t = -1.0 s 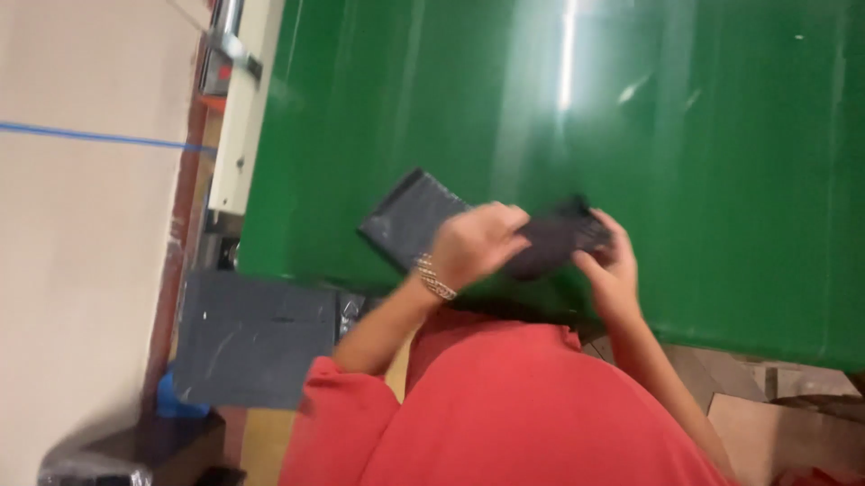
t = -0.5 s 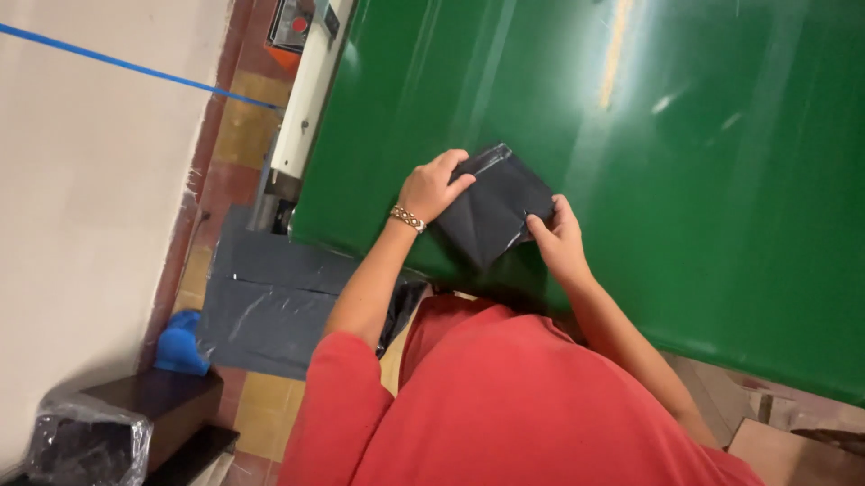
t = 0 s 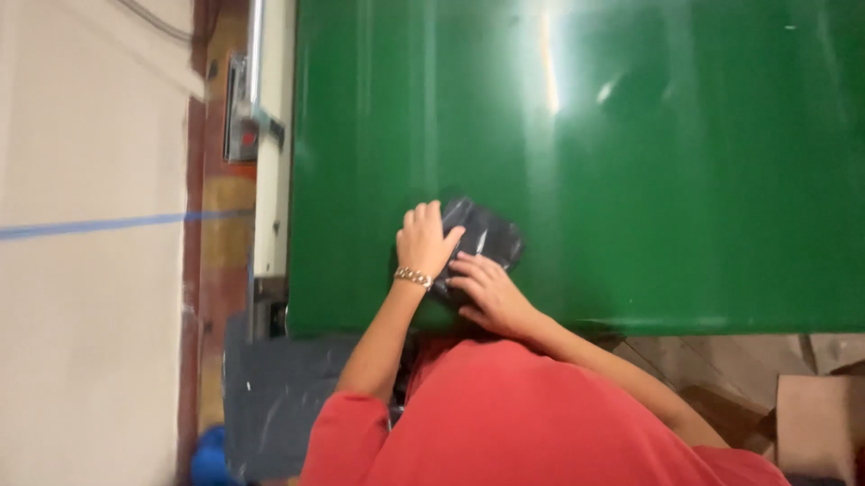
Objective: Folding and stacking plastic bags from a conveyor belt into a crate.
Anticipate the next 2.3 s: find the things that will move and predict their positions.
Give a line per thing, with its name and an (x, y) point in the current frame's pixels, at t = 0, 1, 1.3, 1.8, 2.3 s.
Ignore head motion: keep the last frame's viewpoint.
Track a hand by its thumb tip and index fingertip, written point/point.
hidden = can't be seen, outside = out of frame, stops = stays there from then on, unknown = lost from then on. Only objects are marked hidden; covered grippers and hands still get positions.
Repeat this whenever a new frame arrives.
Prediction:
folded black plastic bag: (476, 243) outside outside outside outside
left hand: (462, 232)/(438, 206) (804, 458)/(825, 446) outside outside outside/(837, 456)
right hand: (458, 311)/(451, 282) outside outside outside outside

